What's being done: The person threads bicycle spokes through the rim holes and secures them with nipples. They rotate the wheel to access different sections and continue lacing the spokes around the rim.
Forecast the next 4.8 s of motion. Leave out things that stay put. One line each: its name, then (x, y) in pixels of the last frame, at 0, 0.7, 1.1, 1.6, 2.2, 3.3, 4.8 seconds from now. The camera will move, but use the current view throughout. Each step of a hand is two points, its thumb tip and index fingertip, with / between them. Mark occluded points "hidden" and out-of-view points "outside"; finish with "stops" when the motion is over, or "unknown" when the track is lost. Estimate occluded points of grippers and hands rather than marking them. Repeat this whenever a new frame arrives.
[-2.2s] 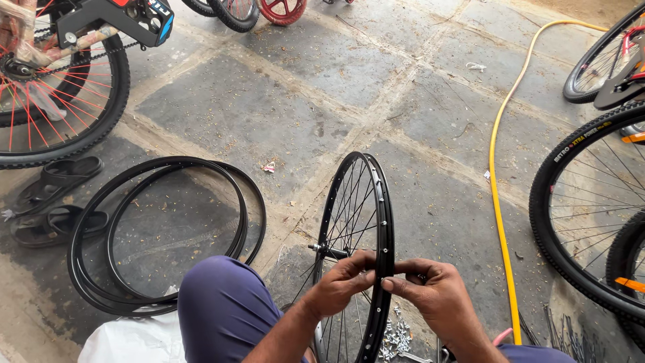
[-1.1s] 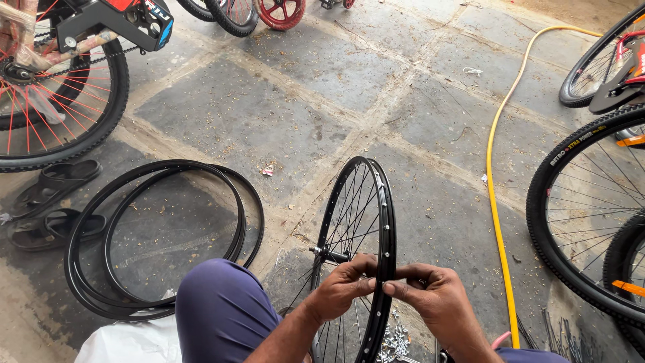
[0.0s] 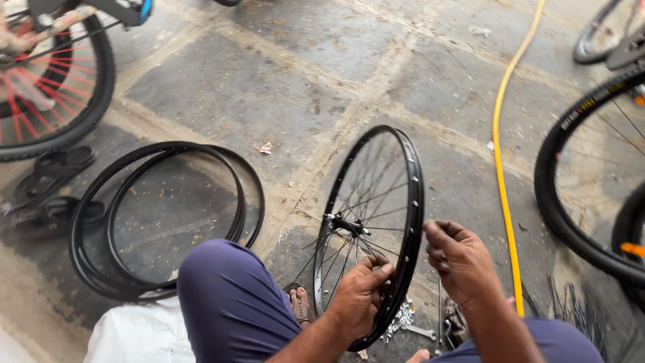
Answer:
left hand: (386, 265)/(386, 261) (387, 257)/(383, 251) (388, 258)/(384, 252) (392, 258)/(388, 249) (391, 259)/(386, 250) (394, 268)/(392, 249) (397, 257)/(402, 257)
right hand: (432, 225)/(427, 224) (436, 305)/(422, 291) (435, 305)/(427, 296) (428, 289)/(425, 280) (405, 274)/(414, 265) (405, 279)/(404, 256) (397, 203)/(396, 217)

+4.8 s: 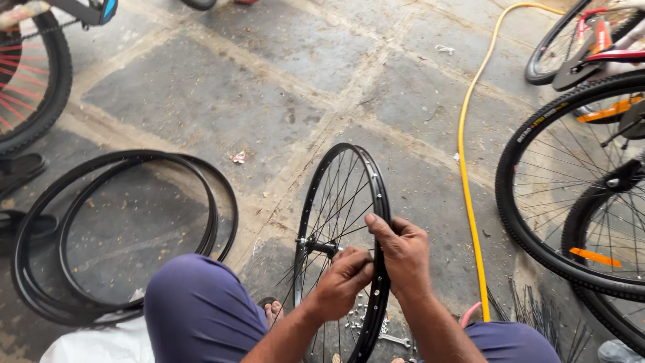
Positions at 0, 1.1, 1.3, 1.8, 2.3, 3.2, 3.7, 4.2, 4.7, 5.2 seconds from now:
black spoked bicycle wheel without a tyre: (341, 253) (341, 248) (335, 247) (327, 240) (332, 242) stops
left hand: (373, 270)/(378, 269) (386, 263)/(393, 268) (381, 258)/(387, 263) (301, 241)/(288, 232) (304, 243)/(298, 243) (301, 247)/(295, 236) (315, 259)/(314, 253) (292, 265)/(290, 239) (347, 275)/(347, 275) (358, 280)/(356, 278)
right hand: (372, 217)/(371, 230) (387, 209)/(388, 221) (376, 200)/(378, 212) (346, 177)/(349, 191) (356, 181)/(359, 198) (363, 182)/(366, 197) (363, 181)/(367, 195) (370, 178)/(372, 192) (369, 179)/(372, 192) (364, 182)/(366, 198)

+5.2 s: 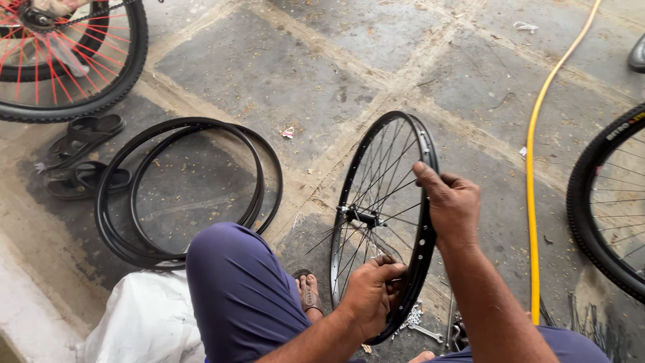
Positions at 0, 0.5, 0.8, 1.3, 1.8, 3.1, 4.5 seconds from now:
black spoked bicycle wheel without a tyre: (381, 225) (381, 239) (382, 241) (380, 241) (380, 240) (378, 235) (374, 229)
left hand: (400, 266)/(397, 263) (403, 272)/(401, 268) (405, 274)/(402, 267) (403, 275)/(401, 267) (403, 273)/(400, 266) (395, 266)/(385, 263) (400, 261)/(412, 255)
right hand: (420, 165)/(419, 182) (440, 274)/(431, 265) (455, 299)/(437, 296) (450, 309)/(443, 305) (454, 305)/(445, 303) (425, 278)/(423, 261) (406, 271)/(416, 248)

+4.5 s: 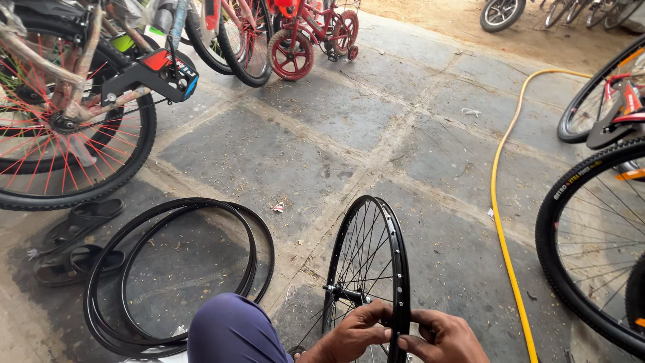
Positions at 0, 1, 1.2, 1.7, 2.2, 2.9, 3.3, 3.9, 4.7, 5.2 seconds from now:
black spoked bicycle wheel without a tyre: (364, 297) (364, 300) (365, 300) (366, 300) (365, 299) (370, 290) (373, 280) (373, 281) (372, 283) (377, 304)
left hand: (390, 328)/(401, 320) (391, 330)/(404, 325) (390, 328)/(402, 326) (392, 326)/(404, 327) (399, 323)/(403, 330) (399, 326)/(404, 330) (399, 301)/(399, 299) (401, 302)/(401, 301) (402, 304)/(401, 301) (409, 323)/(409, 333)
right hand: (398, 338)/(405, 314) (399, 339)/(401, 315) (401, 341)/(402, 320) (400, 340)/(402, 320) (401, 335)/(402, 317) (418, 296)/(418, 284) (447, 356)/(438, 348) (447, 361)/(443, 353) (418, 322)/(419, 315) (423, 331)/(420, 310)

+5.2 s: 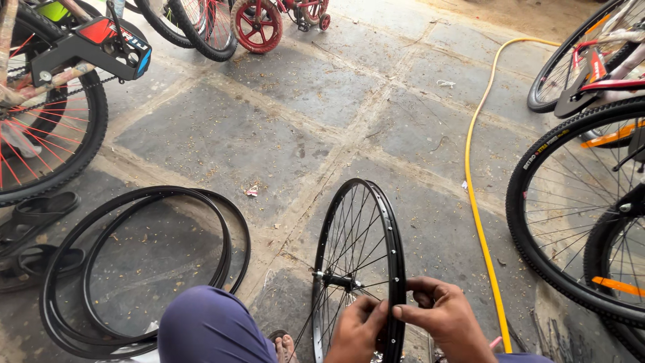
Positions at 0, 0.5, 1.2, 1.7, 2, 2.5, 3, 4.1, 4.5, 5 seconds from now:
left hand: (386, 301)/(387, 310) (382, 318)/(391, 309) (397, 321)/(403, 318) (408, 327)/(404, 323) (409, 328)/(411, 318) (414, 318)/(413, 323) (414, 319)/(414, 319) (411, 307)/(414, 311) (408, 301)/(412, 305) (334, 254)/(333, 257)
right hand: (401, 309)/(397, 288) (398, 325)/(393, 296) (402, 328)/(403, 301) (392, 275)/(395, 280) (394, 269)/(397, 271) (398, 267)/(401, 269) (395, 263)/(399, 265) (396, 257)/(400, 257) (393, 251)/(398, 253) (377, 228)/(387, 233)

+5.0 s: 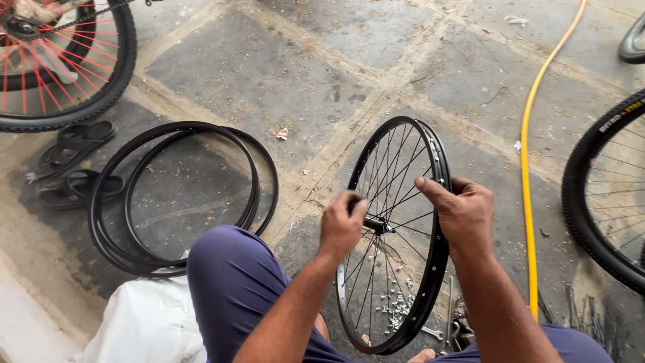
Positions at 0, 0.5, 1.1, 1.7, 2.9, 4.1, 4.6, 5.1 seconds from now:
black spoked bicycle wheel without a tyre: (391, 232) (388, 229) (386, 229) (385, 231) (390, 227) (389, 244) stops
left hand: (365, 204)/(363, 207) (357, 233)/(349, 229) (354, 225)/(346, 221) (358, 223)/(348, 217) (362, 247)/(360, 244) (415, 276)/(412, 273) stops
right hand: (419, 181)/(428, 188) (418, 177)/(428, 183) (410, 175)/(420, 183) (408, 177)/(417, 184) (421, 171)/(431, 178) (453, 265)/(446, 255) (468, 309)/(454, 301) (459, 314)/(451, 303)

